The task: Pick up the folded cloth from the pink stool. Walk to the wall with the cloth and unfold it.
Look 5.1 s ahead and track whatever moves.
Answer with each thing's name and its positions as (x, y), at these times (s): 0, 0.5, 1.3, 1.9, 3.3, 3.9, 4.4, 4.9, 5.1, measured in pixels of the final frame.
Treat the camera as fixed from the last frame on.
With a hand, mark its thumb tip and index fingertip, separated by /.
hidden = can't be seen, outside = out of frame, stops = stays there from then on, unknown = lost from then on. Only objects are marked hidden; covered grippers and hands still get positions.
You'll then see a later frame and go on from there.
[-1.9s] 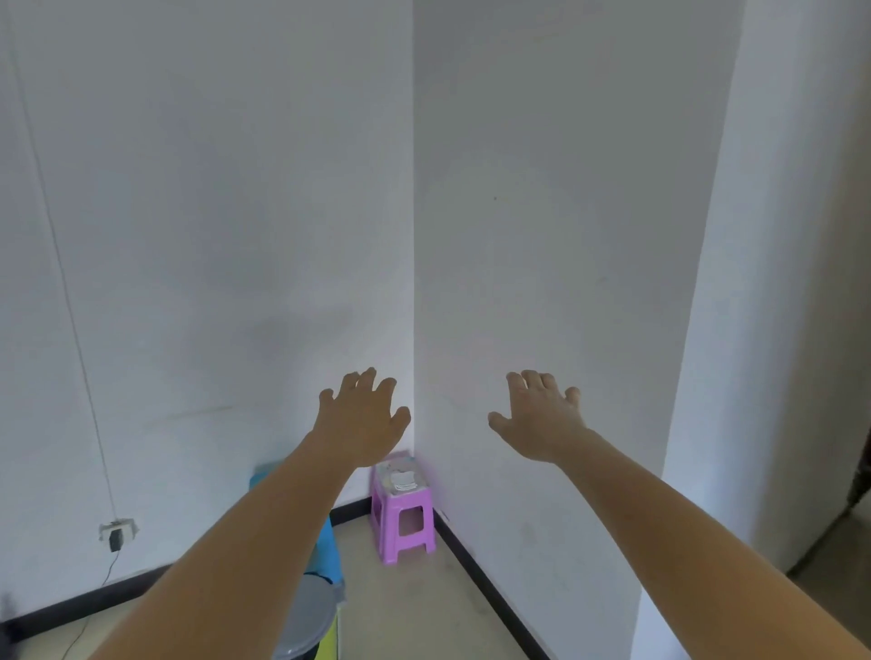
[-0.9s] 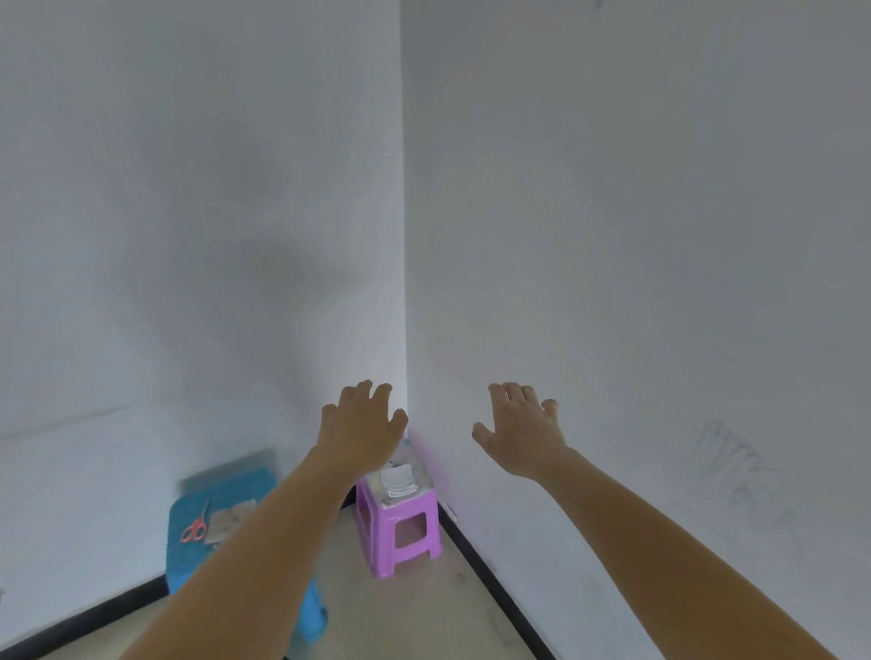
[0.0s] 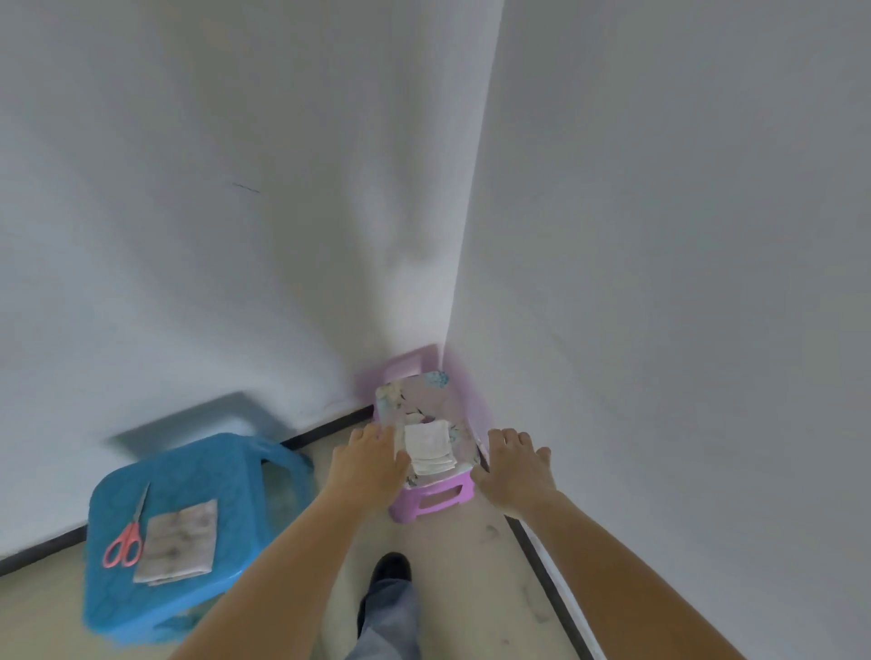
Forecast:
white folded cloth: (430, 448) (430, 448) (443, 439) (600, 451) hidden hidden hidden hidden hidden
left hand: (400, 445)/(396, 433) (399, 444)/(397, 440) (422, 452)/(423, 445) (583, 434)/(578, 431) unknown
right hand: (478, 458)/(489, 433) (456, 450)/(462, 442) (454, 444)/(460, 443) (629, 466)/(634, 479) unknown

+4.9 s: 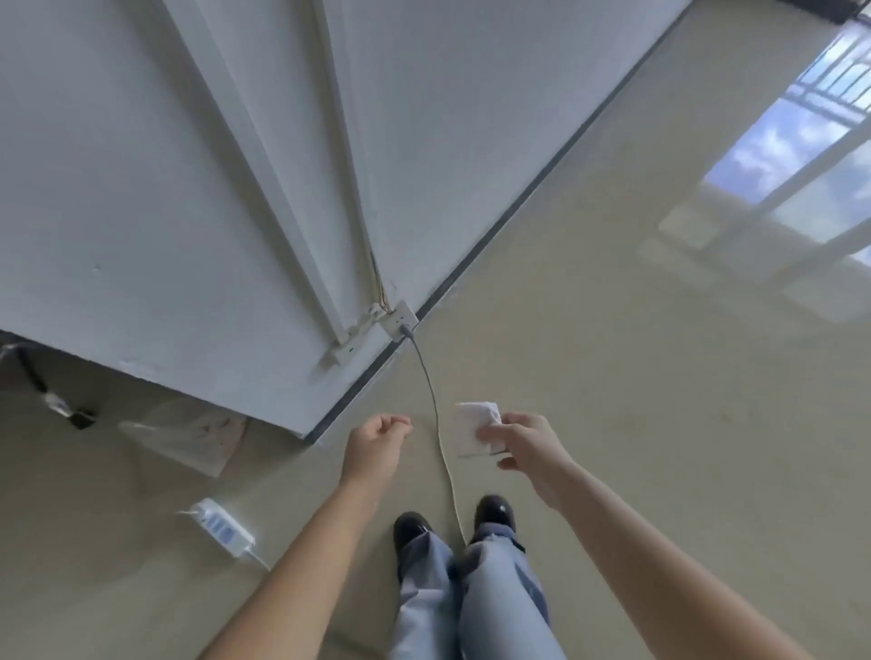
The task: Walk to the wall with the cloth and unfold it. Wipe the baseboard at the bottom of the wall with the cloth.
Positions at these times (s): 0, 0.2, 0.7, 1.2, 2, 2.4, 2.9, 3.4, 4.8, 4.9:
white folded cloth: (476, 427) (423, 425) (354, 447) (315, 444) (312, 449) (361, 405) (314, 443) (308, 450) (340, 414) (348, 404)
left hand: (408, 428)/(414, 428) (365, 427)/(371, 425) (319, 425)/(325, 415) (309, 419)/(328, 401) unknown
right hand: (480, 439)/(476, 436) (430, 434)/(427, 431) (356, 445)/(359, 449) (317, 445)/(314, 444) (316, 449)/(311, 449) (365, 408)/(361, 408) (317, 446)/(312, 443) (313, 454)/(308, 452) (343, 414)/(338, 415) (353, 403)/(348, 402)

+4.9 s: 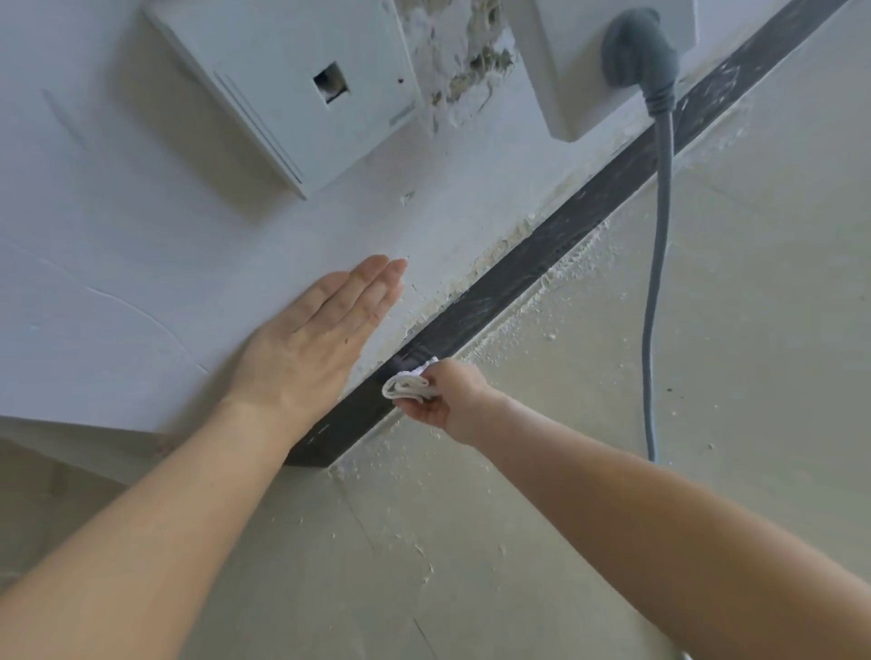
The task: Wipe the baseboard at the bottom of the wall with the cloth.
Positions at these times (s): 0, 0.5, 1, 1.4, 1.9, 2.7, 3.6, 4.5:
white folded cloth: (410, 385) (403, 422) (525, 320) (410, 372) (457, 360) (481, 322) (526, 324) (514, 315)
right hand: (422, 384)/(410, 378) (415, 422)/(415, 420) (531, 315)/(515, 325) (424, 376)/(403, 380) (469, 358)/(452, 366) (491, 318)/(479, 317) (534, 327)/(534, 324) (528, 305)/(515, 323)

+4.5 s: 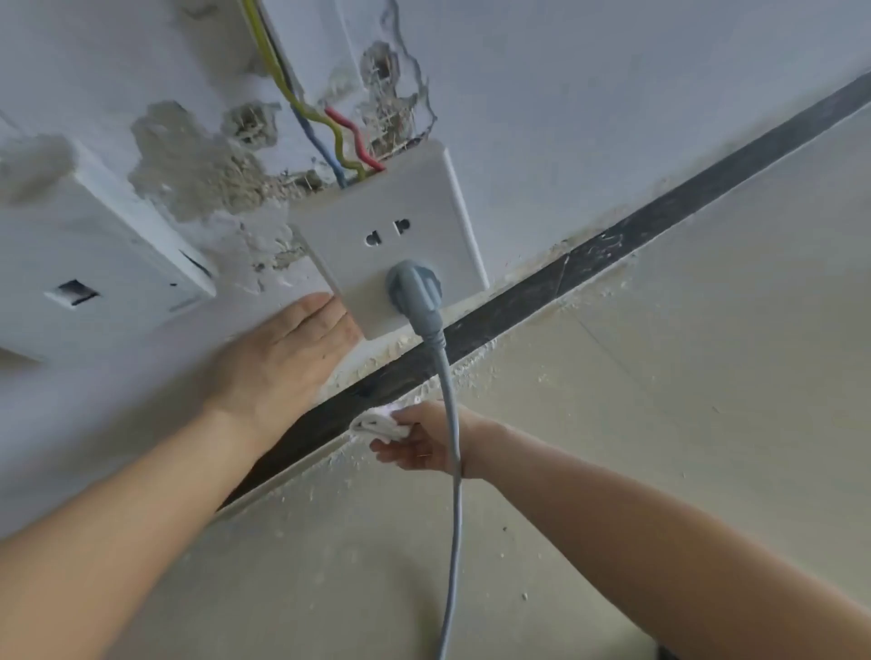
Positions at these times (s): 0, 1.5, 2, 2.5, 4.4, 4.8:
white folded cloth: (378, 426) hidden hidden (468, 358) (570, 310) (625, 321)

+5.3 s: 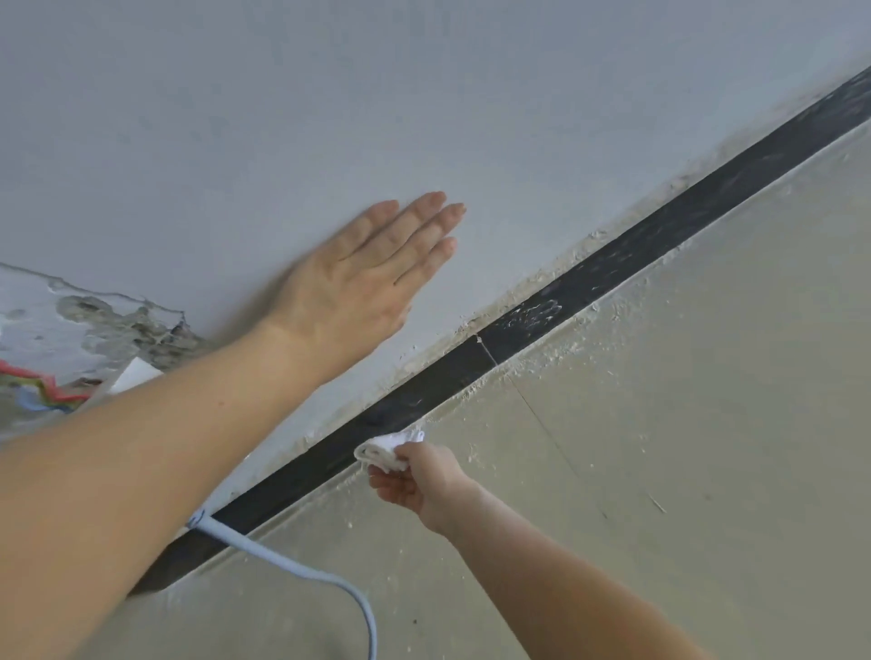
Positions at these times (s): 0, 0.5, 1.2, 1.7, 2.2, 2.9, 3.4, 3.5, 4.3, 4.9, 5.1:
white folded cloth: (385, 450) (512, 371) (582, 287) (546, 340) (486, 372) (536, 356) (583, 274) (621, 255) (624, 263) (552, 315) (612, 281)
left hand: (409, 293)/(454, 229) (436, 294)/(481, 224) (482, 268)/(531, 203) (541, 185)/(609, 136) (543, 186)/(616, 125) (559, 185)/(621, 126) (561, 182)/(605, 123) (569, 186)/(614, 128) (633, 136)/(689, 76) (643, 130)/(701, 71) (646, 129)/(700, 70)
right hand: (394, 459)/(379, 462) (520, 378)/(495, 377) (603, 284)/(581, 293) (566, 335)/(553, 345) (495, 379)/(492, 380) (558, 344)/(531, 365) (594, 286)/(578, 269) (631, 267)/(614, 257) (644, 258)/(639, 253) (564, 325)/(563, 320) (631, 284)/(616, 282)

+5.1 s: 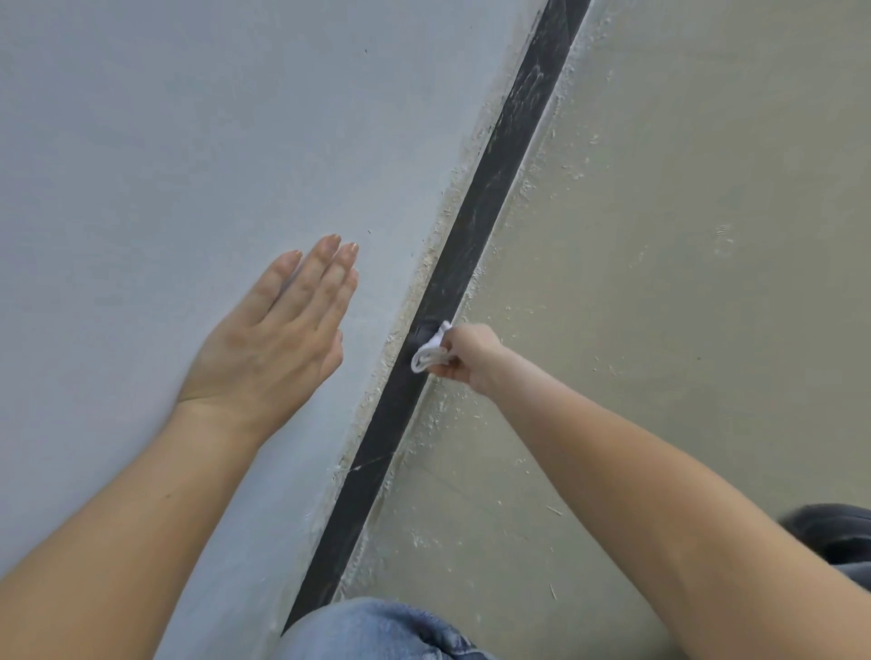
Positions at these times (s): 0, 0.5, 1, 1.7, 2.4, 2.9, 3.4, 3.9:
white folded cloth: (431, 351) (396, 428) (468, 251) (459, 264) (454, 298) (488, 270) (521, 176) (465, 215)
left hand: (342, 317)/(352, 247) (338, 315)/(351, 248) (334, 319)/(347, 248) (344, 322)/(358, 247) (404, 210)/(415, 108) (419, 201)/(415, 101) (416, 206)/(413, 125) (419, 181)/(415, 109)
right hand: (445, 350)/(437, 346) (404, 421)/(397, 427) (478, 262)/(468, 256) (475, 253)/(472, 253) (464, 285)/(459, 288) (504, 252)/(495, 273) (533, 183)/(512, 185) (481, 215)/(468, 211)

